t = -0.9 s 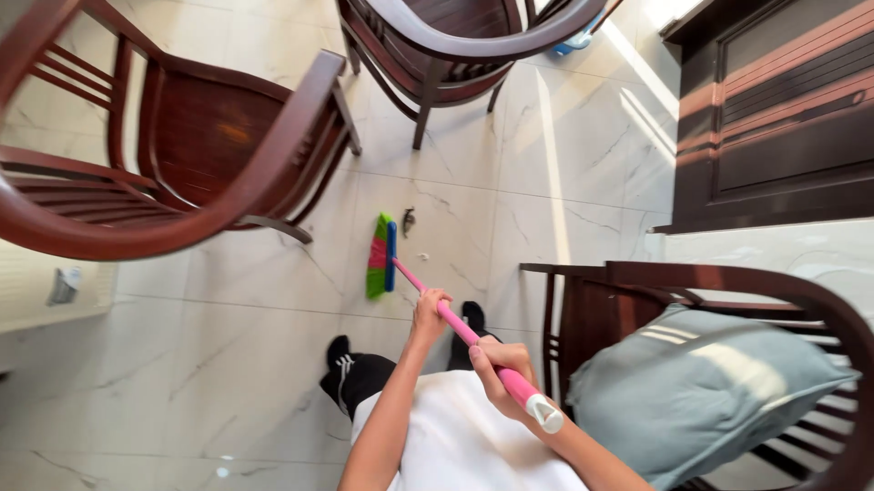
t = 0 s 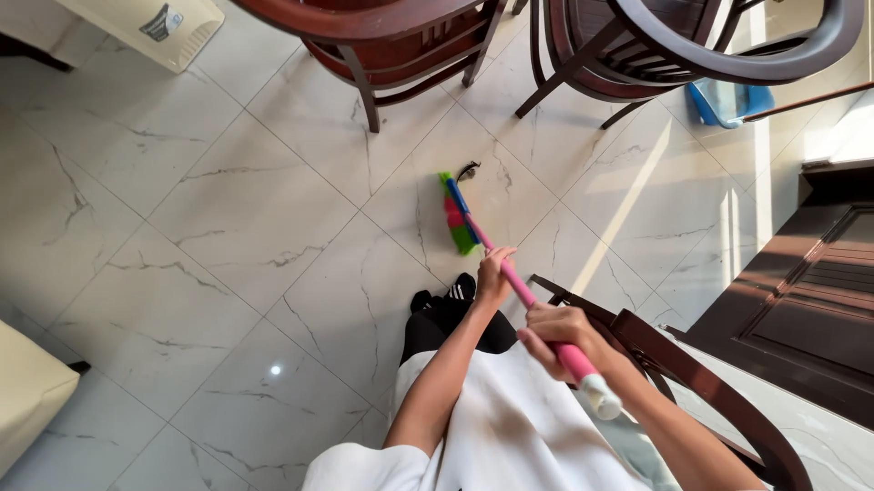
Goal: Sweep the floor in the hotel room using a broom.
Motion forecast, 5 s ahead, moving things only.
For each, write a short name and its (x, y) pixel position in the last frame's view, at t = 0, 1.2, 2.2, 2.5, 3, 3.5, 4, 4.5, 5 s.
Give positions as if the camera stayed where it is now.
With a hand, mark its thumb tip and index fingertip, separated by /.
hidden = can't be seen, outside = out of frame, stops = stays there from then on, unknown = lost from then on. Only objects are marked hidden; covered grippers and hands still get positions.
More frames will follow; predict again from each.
pink-handled broom with green bristles: (497, 261) (593, 215) (558, 195) (595, 170) (675, 162) (651, 6) outside outside outside
left hand: (509, 260)/(514, 252) (591, 224)/(591, 220) (534, 202)/(535, 198) (574, 192)/(579, 183) (647, 187)/(651, 182) (488, 99)/(487, 92) (516, 65)/(521, 62) (509, 56)/(513, 61) (495, 27)/(500, 32)
right hand: (525, 331)/(553, 351) (743, 215)/(751, 251) (666, 186)/(676, 213) (709, 174)/(709, 204) (839, 152)/(832, 193) outside outside outside outside

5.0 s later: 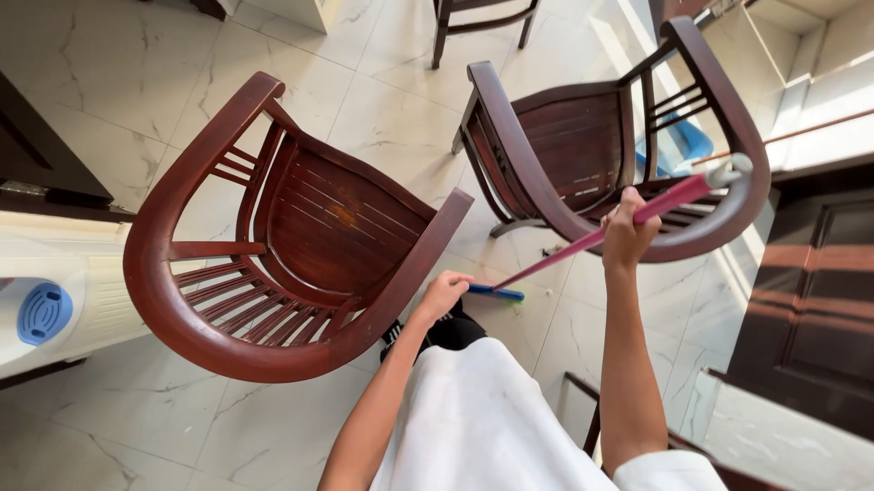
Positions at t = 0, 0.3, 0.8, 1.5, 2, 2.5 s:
pink-handled broom with green bristles: (580, 244) (580, 245) (570, 244) (504, 178) (550, 256) (579, 265)
left hand: (466, 284)/(470, 280) (429, 288)/(437, 281) (386, 299)/(384, 295) (320, 247)/(313, 255) (387, 262)/(376, 267) (392, 285)/(383, 290)
right hand: (633, 187)/(622, 216) (645, 179)/(641, 196) (631, 196)/(681, 200) (522, 132)/(519, 134) (599, 210)/(587, 226) (627, 231)/(624, 247)

